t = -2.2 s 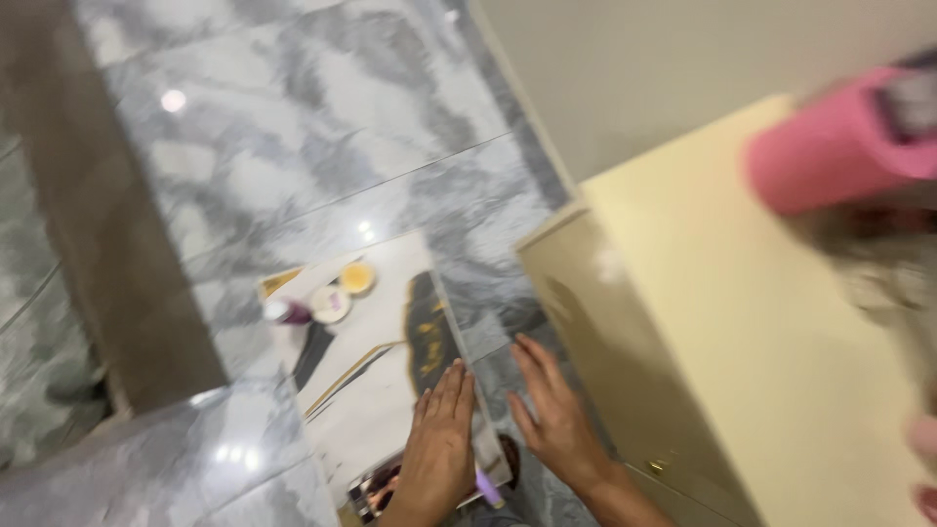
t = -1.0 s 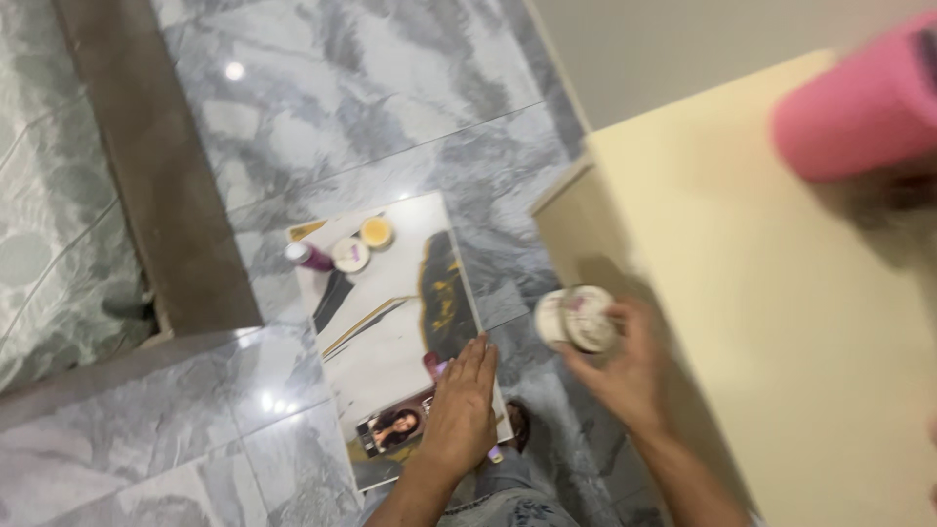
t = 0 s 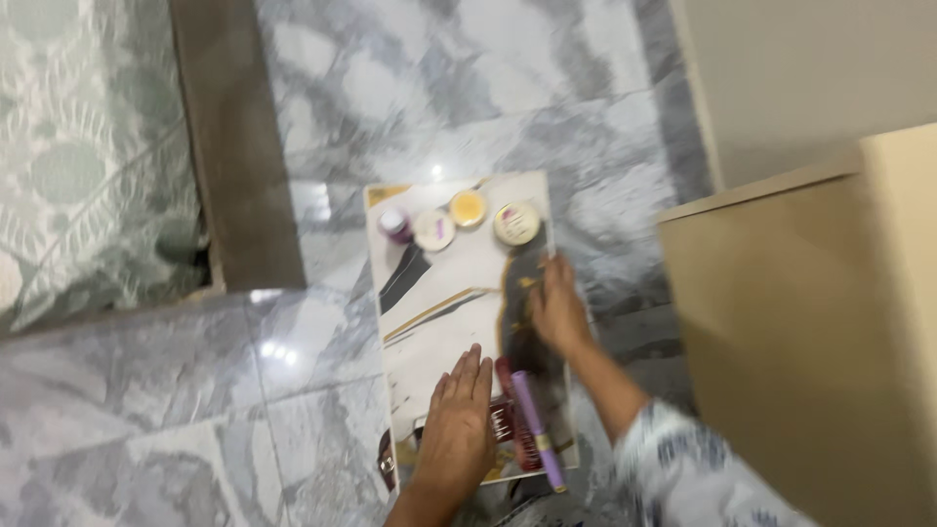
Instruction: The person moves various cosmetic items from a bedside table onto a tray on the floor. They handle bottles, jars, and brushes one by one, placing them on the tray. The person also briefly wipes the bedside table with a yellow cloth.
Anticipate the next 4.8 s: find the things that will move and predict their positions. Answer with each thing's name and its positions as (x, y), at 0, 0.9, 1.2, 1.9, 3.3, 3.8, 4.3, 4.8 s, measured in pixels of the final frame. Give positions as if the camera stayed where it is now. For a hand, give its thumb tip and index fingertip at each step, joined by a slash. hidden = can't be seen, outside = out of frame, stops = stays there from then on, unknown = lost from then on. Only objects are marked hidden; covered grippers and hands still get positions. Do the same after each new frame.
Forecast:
glass perfume bottle with dark cap: hidden outside outside (544, 290) (525, 287) stops
left hand: (480, 414)/(483, 356) (720, 417)/(753, 361) (693, 430)/(722, 373) (485, 420)/(487, 346) (638, 468)/(709, 399) outside outside outside
right hand: (533, 289)/(550, 251) outside outside (535, 304)/(560, 256) (715, 473)/(806, 423) outside outside outside

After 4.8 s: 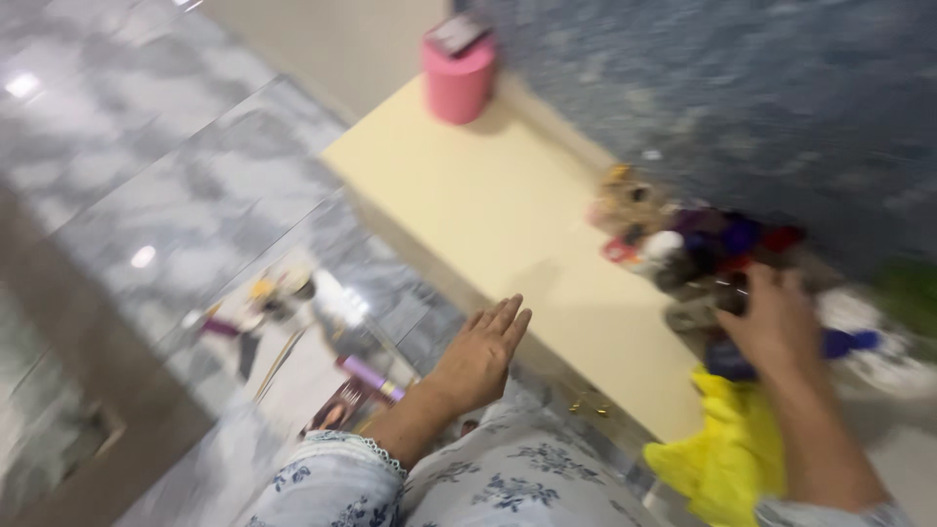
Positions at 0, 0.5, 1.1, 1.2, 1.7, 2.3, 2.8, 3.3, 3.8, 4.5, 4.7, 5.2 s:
tall black spray can: (706, 305) (401, 363) (302, 419) (307, 418) (309, 413) (269, 401) stops
blue lotion bottle: (776, 353) (776, 353) (776, 353) (776, 353) (776, 353) (776, 353) (776, 353) (776, 353) (756, 328) (729, 342) (642, 336) (351, 331)
left hand: (491, 358)/(522, 310) (279, 437)/(267, 385) (235, 503)/(224, 459) (231, 504)/(224, 460) (240, 489)/(246, 433) (325, 406)/(318, 354) (500, 297)/(536, 240) (614, 274)/(667, 219) (617, 272)/(658, 218) (563, 286)/(600, 234) (462, 285)/(486, 235) (272, 383)/(256, 329)
right hand: (719, 314)/(754, 269) (423, 388)/(405, 338) (324, 421)/(300, 400) (324, 421)/(303, 403) (328, 423)/(305, 404) (351, 393)/(326, 358) (574, 329)/(589, 274) (746, 350)/(797, 311) (756, 338)/(802, 302) (749, 343)/(762, 322) (665, 330)/(674, 302) (376, 337)/(362, 322)

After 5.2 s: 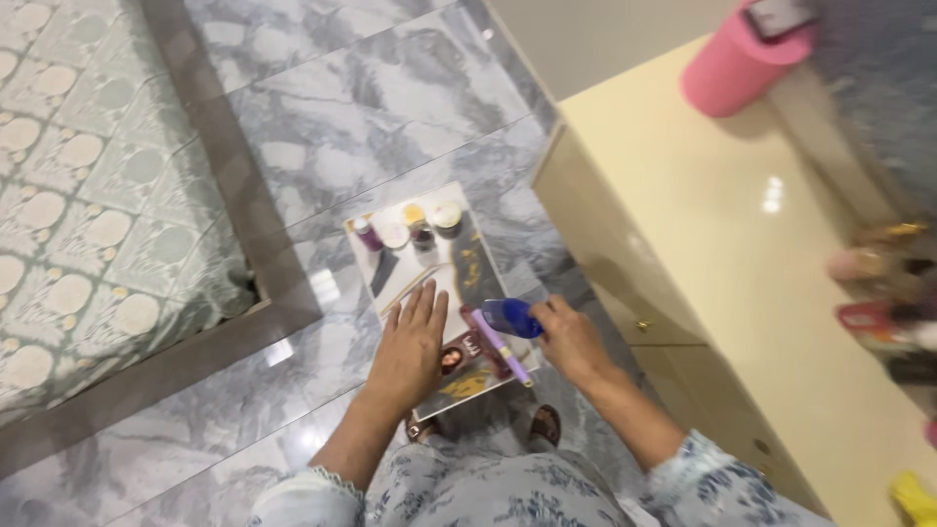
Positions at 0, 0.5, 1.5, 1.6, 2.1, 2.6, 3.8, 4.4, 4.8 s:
blue lotion bottle: (514, 318) (462, 332) (433, 329) stops
pink spray can with white cap: outside outside outside outside outside outside (382, 242) (382, 235) (369, 239)
left hand: (442, 353)/(439, 295) (416, 389)/(428, 319) (553, 335)/(598, 284) (601, 331)/(654, 286) (773, 348)/(835, 313) (665, 335)/(708, 287) (369, 378)/(367, 332) (364, 368)/(365, 323) (429, 330)/(412, 277)
right hand: (541, 333)/(532, 314) (477, 345)/(472, 333) (607, 344)/(601, 302) (674, 358)/(672, 318) outside (929, 403)/outside (397, 253)/(394, 235) (401, 245)/(401, 225) (442, 277)/(435, 245)

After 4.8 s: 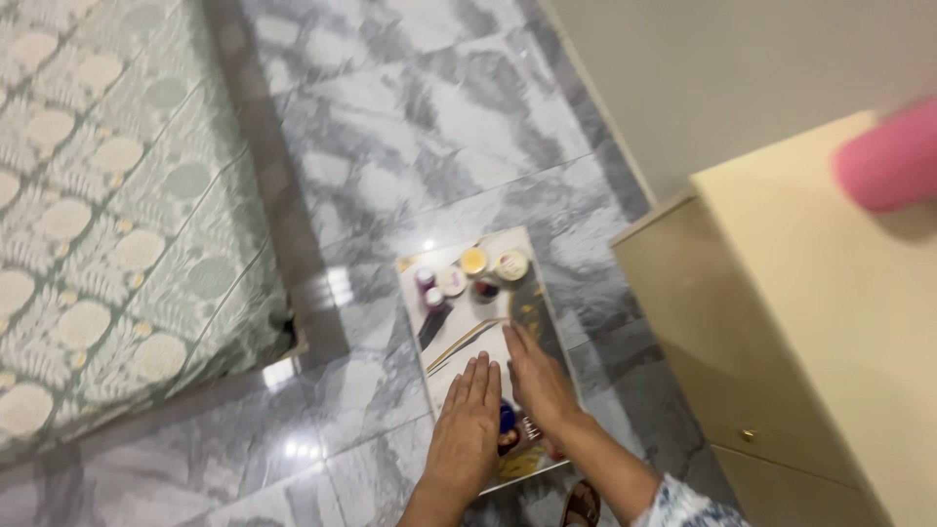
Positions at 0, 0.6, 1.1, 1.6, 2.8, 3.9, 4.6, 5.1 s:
maroon bottle: hidden outside outside outside (471, 316) (449, 308) stops
small black bottle: outside outside outside outside hidden hidden outside (930, 473)
left hand: (504, 430)/(488, 365) (806, 453)/(880, 399) (882, 471)/outside (800, 440)/(868, 399) (427, 422)/(426, 365) (582, 375)/(599, 326) (815, 425)/(875, 386) (805, 423)/(852, 386)
right hand: (515, 363)/(510, 325) (882, 480)/(916, 434) outside outside (491, 332)/(484, 313) (612, 377)/(615, 329) outside (903, 453)/outside

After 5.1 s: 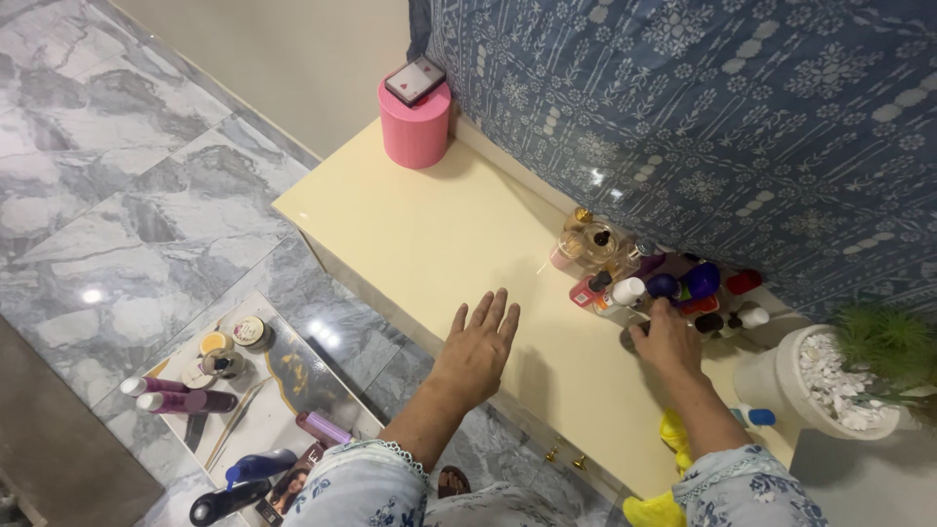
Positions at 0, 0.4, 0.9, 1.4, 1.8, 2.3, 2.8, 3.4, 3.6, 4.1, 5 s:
small black bottle: (635, 337) (609, 343) (395, 334) (265, 407) (239, 412) (227, 398) (206, 397) stops
small bottle with white cap: (624, 293) (624, 293) (624, 293) hidden hidden hidden hidden (618, 293) (619, 304) (480, 346) (261, 362)
left hand: (486, 353)/(510, 304) (471, 363)/(496, 313) (327, 427)/(326, 372) (217, 501)/(202, 453) (210, 501)/(206, 463) (207, 505)/(208, 456) (285, 396)/(284, 352) (439, 347)/(454, 302) (435, 344)/(456, 303) (341, 382)/(356, 334) (218, 485)/(226, 433)
right hand: (631, 327)/(659, 310) (608, 327)/(632, 312) (406, 347)/(403, 319) (285, 407)/(272, 401) (254, 414)/(252, 411) (247, 414)/(243, 405) (329, 372)/(302, 344) (631, 311)/(654, 278) (626, 322)/(644, 296) (524, 363)/(530, 340) (328, 368)/(324, 360)

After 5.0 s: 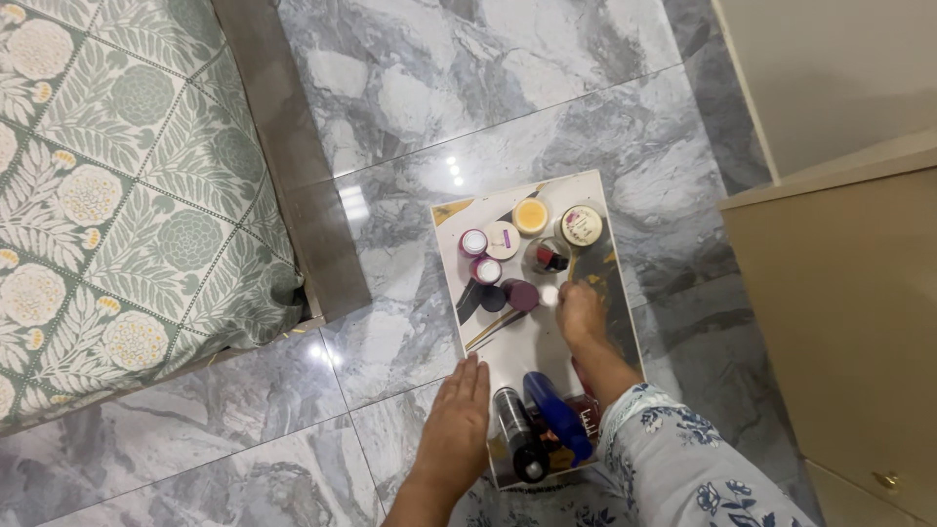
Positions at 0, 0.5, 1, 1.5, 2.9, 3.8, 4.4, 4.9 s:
small bottle with white cap: (549, 296) (556, 323) stops
small red bottle with black cap: outside outside outside outside (673, 376) (565, 286) (585, 325) (585, 325)
left hand: (462, 421)/(481, 361) (504, 402)/(515, 351) (639, 401)/(681, 341) outside (564, 452)/(577, 378) (503, 397)/(521, 347) (702, 398)/(761, 344) (846, 446)/(925, 409)
right hand: (562, 306)/(558, 291) (575, 306)/(567, 299) (704, 386)/(706, 335) outside (675, 367)/(664, 353) (588, 306)/(571, 277) (785, 374)/(806, 327) outside

